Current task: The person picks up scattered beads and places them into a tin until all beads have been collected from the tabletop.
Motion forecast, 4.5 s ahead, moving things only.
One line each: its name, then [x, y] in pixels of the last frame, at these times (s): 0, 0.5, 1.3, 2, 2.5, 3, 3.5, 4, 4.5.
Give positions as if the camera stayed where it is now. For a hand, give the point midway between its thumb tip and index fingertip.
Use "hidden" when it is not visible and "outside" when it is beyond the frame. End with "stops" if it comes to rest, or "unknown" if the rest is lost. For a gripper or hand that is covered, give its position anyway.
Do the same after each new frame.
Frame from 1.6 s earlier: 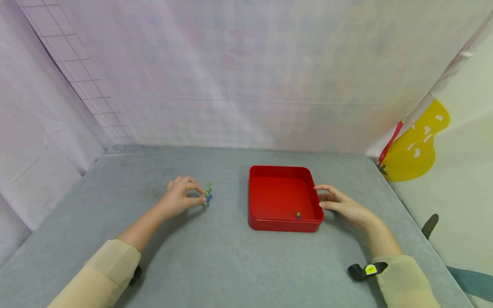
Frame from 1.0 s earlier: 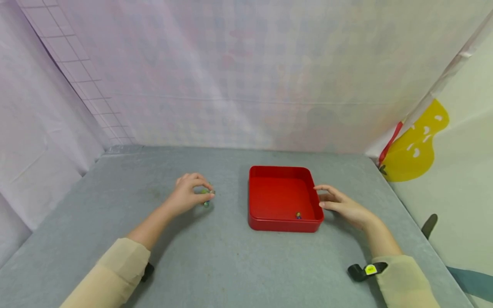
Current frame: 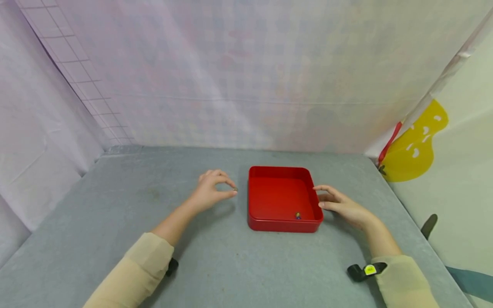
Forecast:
small brownish glass bead: [236, 189] [242, 188] [255, 183] [265, 183] [271, 186] [271, 191] [274, 196] [273, 197] [279, 209]
left hand: [244, 190] [250, 189] [262, 185] [272, 183] [277, 187] [278, 192] [279, 197] stops

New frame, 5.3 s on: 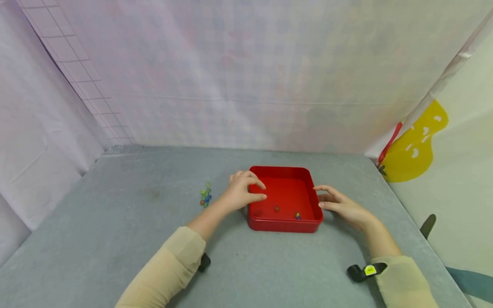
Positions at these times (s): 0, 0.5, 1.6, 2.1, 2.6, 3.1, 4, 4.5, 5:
left hand: [272, 192] [265, 190] [245, 192] [234, 192] [226, 192] [216, 195] [210, 201] stops

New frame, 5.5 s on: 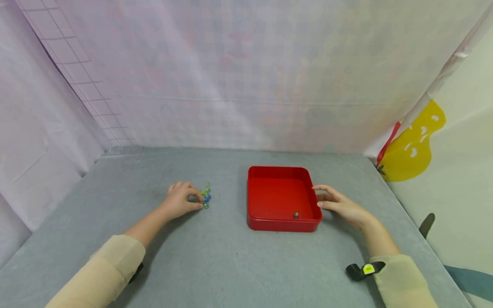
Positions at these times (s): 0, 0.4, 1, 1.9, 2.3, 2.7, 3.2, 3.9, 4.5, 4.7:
small orange glass bead: [202, 202] [201, 199] [205, 195] [224, 189] [232, 188] [243, 186] [252, 184] [263, 185] [272, 187] [274, 189]
left hand: [211, 204] [211, 201] [215, 196] [232, 190] [240, 189] [251, 187] [260, 186] [270, 187] [279, 189] [281, 191]

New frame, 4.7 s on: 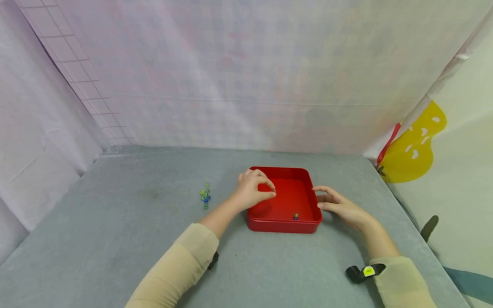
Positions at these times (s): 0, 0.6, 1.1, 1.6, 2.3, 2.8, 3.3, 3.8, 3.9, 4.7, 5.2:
small orange glass bead: [274, 191] [273, 195] [273, 196] [276, 211] [276, 211] [276, 211] hidden hidden hidden hidden hidden
left hand: [281, 192] [280, 197] [280, 197] [279, 196] [277, 193] [271, 189] [265, 190] [256, 191] [255, 191] [242, 191] [229, 191]

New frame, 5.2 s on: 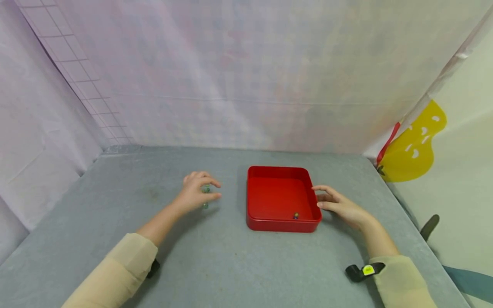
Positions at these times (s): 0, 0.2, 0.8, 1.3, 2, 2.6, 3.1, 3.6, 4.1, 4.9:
left hand: [229, 191] [224, 189] [214, 186] [210, 185] [210, 188] [210, 190] [210, 191] [209, 192] [208, 188] [214, 184]

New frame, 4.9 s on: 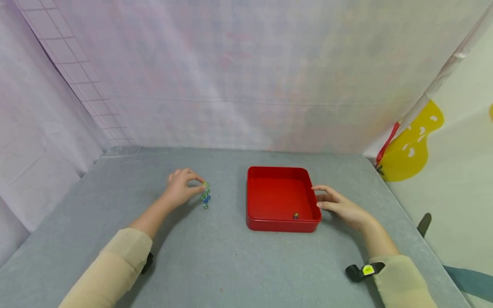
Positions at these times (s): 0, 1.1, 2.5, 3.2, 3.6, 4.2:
small yellow-green glass bead: [205, 185] [224, 184] [260, 185] [271, 186] [270, 189] [269, 193]
left hand: [214, 185] [233, 184] [267, 186] [278, 187] [277, 190] [275, 193]

